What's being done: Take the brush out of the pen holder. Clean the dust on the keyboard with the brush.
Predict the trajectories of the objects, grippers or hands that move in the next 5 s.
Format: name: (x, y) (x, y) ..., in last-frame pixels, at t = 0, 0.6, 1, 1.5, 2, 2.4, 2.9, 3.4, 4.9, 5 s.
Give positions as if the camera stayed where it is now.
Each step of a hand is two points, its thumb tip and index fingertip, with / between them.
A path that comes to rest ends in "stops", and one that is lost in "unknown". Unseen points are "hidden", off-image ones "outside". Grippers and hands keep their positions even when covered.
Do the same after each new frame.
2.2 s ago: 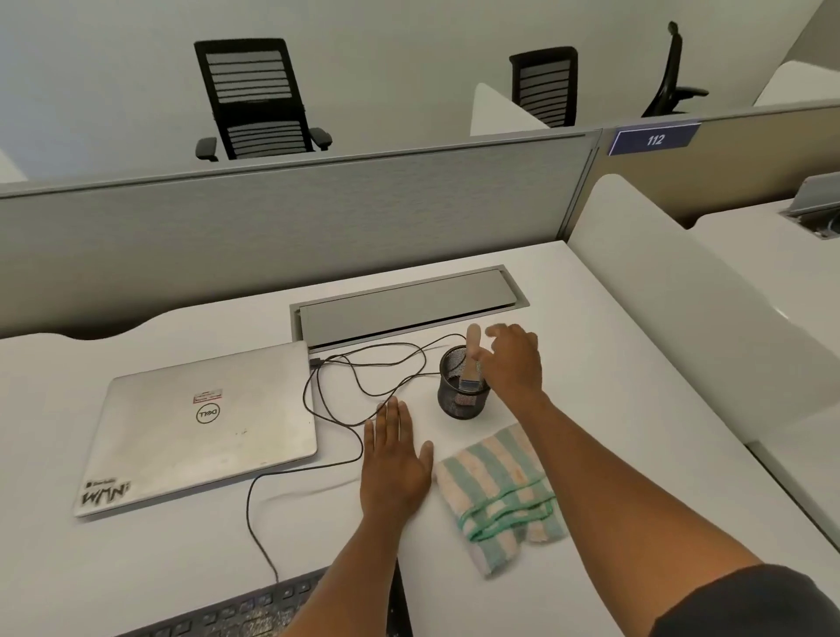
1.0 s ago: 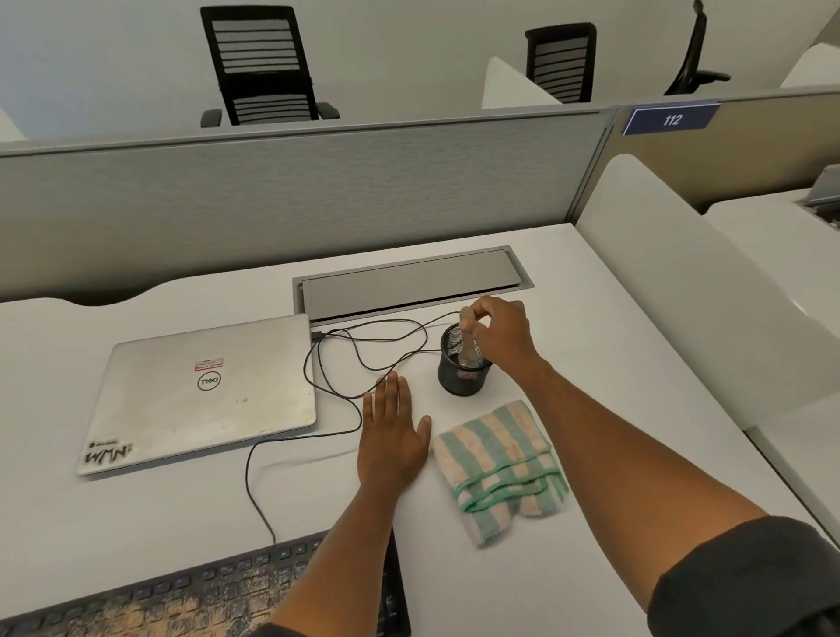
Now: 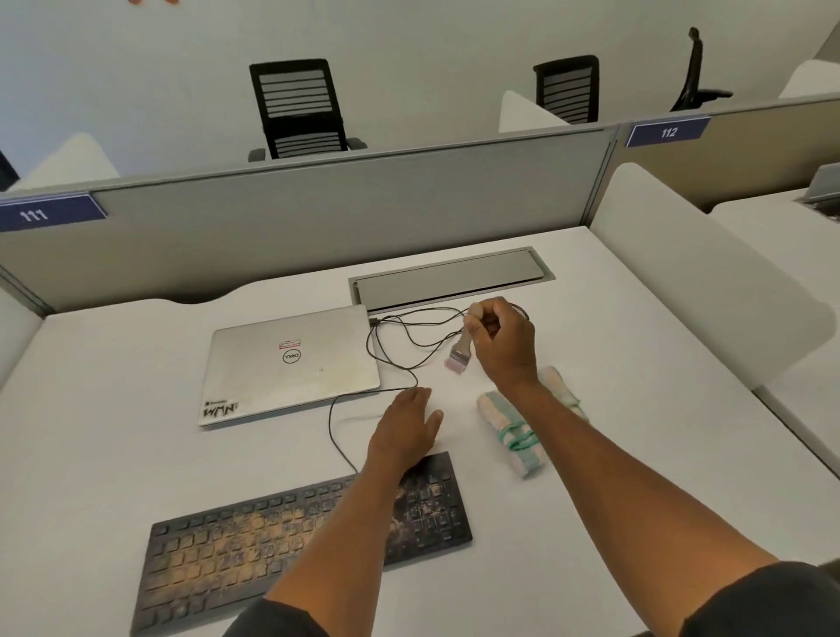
small wooden-handled brush: (462, 345) (299, 452) (156, 518) (135, 548) (106, 562) (129, 551) (111, 563) (116, 565) (91, 583) (95, 595)
left hand: (437, 409)/(426, 384) (310, 480)/(297, 444) (203, 527)/(199, 511) (129, 618)/(118, 537) (162, 634)/(133, 543) (169, 632)/(137, 542) (161, 631)/(136, 542) (158, 630)/(138, 542) (157, 633)/(137, 542) (152, 633)/(135, 542)
right hand: (469, 315)/(476, 318) (315, 419)/(319, 420) (180, 482)/(182, 487) (152, 520)/(146, 533) (113, 549)/(109, 558) (141, 552)/(119, 557) (120, 549)/(117, 556) (125, 556)/(121, 564) (94, 572)/(101, 579) (101, 572)/(105, 582)

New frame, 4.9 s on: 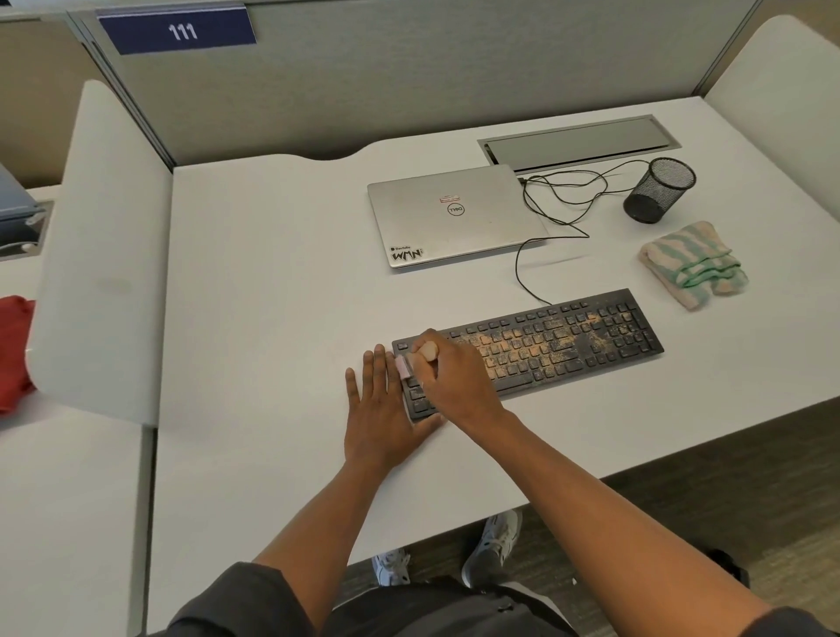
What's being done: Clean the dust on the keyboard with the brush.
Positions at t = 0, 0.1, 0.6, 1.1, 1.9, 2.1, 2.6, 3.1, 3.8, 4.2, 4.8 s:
small wooden-handled brush: (415, 361) (417, 371) (419, 380) (429, 382) (429, 397) (448, 379) (437, 389) (440, 391) (448, 381) (451, 384) (434, 403)
right hand: (416, 353)/(418, 360) (418, 354)/(419, 363) (426, 368)/(423, 377) (437, 375)/(431, 379) (453, 399)/(432, 400) (459, 384)/(442, 385) (449, 388)/(437, 392) (449, 383)/(444, 386) (454, 369)/(450, 375) (457, 364)/(454, 373) (439, 376)/(437, 383)

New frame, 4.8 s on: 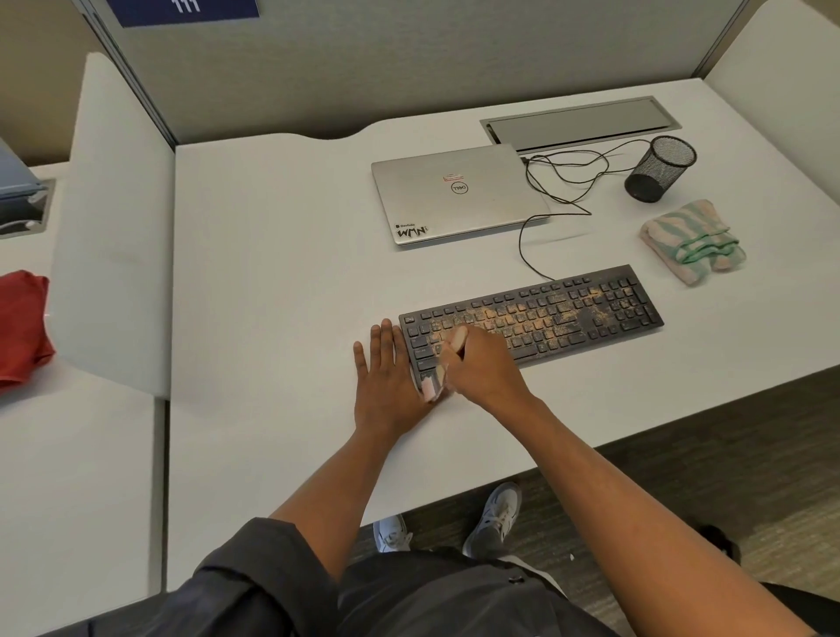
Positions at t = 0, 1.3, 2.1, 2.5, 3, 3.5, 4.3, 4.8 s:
small wooden-handled brush: (442, 370) (427, 316) (440, 305) (449, 297) (447, 290) (444, 309) (442, 329) (454, 335)
right hand: (447, 344)/(445, 351) (439, 318)/(424, 320) (437, 303)/(439, 302) (454, 294)/(450, 296) (449, 277)/(444, 286) (449, 303)/(442, 306) (445, 322)/(441, 323) (458, 326)/(452, 326)

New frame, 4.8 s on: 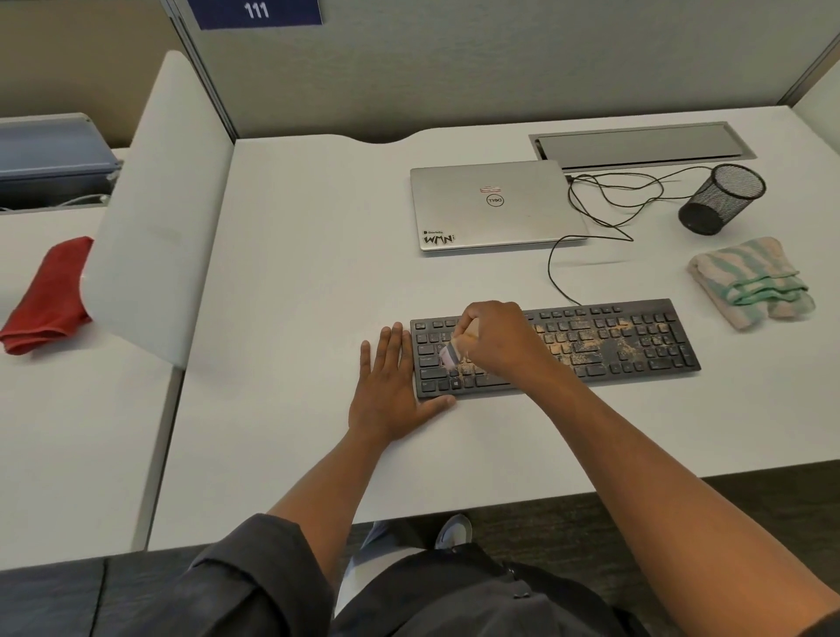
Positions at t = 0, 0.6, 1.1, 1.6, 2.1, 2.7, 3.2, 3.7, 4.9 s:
small wooden-handled brush: (457, 347) (449, 351) (456, 366) (458, 369) (460, 363) (456, 366) (460, 379) (474, 371) (447, 341)
right hand: (462, 337)/(456, 338) (459, 344)/(454, 342) (467, 354)/(464, 358) (465, 345)/(466, 349) (466, 345)/(463, 348) (463, 357)/(462, 361) (471, 355)/(469, 361) (480, 342)/(480, 349) (459, 333)/(443, 336)

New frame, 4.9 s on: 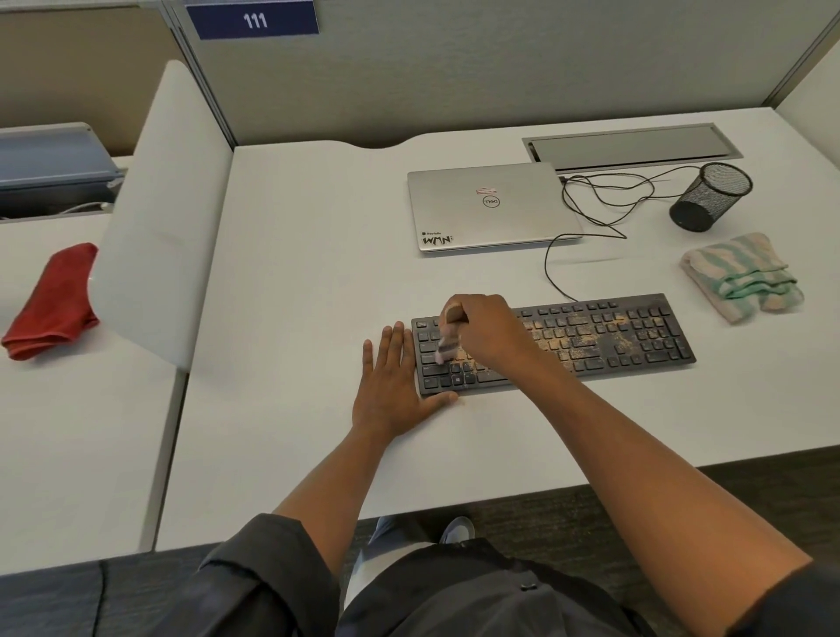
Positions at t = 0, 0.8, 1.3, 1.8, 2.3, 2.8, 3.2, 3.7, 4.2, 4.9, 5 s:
small wooden-handled brush: (449, 336) (447, 329) (450, 317) (444, 320) (450, 324) (446, 324) (459, 337) (463, 345) (463, 344) (467, 355) (469, 364)
right hand: (461, 329)/(445, 332) (454, 317)/(450, 321) (458, 304)/(452, 309) (445, 308)/(440, 312) (456, 304)/(453, 309) (447, 294)/(448, 296) (457, 304)/(457, 308) (464, 314)/(464, 319) (468, 311)/(468, 323) (478, 336)/(478, 346) (480, 343)/(479, 354)

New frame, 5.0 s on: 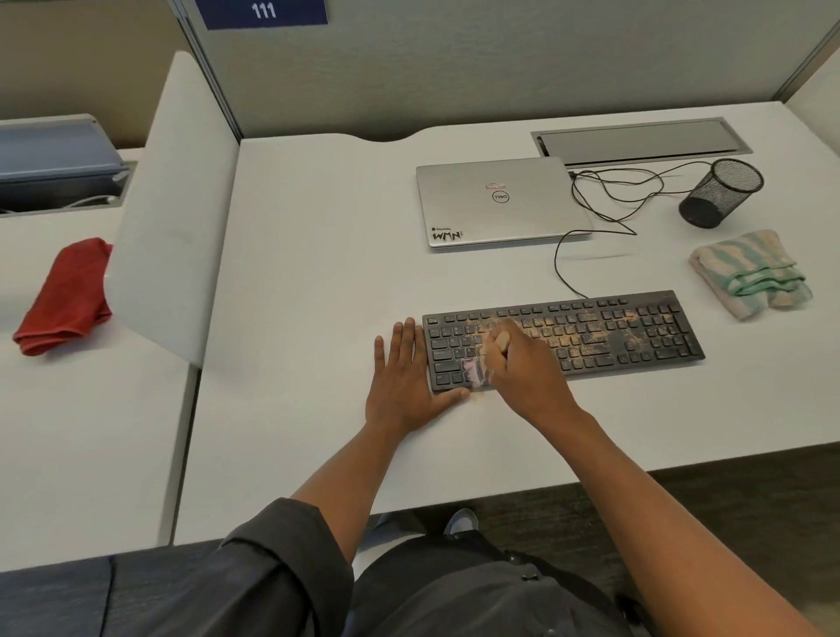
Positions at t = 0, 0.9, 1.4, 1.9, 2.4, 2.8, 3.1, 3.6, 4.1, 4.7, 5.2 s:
small wooden-handled brush: (483, 361) (490, 353) (485, 334) (481, 340) (474, 354) (472, 365) (473, 359) (464, 336) (456, 328) (459, 327) (467, 323)
right hand: (494, 340)/(494, 351) (510, 359)/(489, 356) (488, 319)/(496, 331) (481, 327)/(491, 335) (478, 345)/(479, 354) (485, 351)/(478, 357) (484, 346)/(478, 352) (471, 327)/(470, 338) (462, 312)/(462, 322) (463, 302)/(463, 314) (476, 307)/(474, 317)

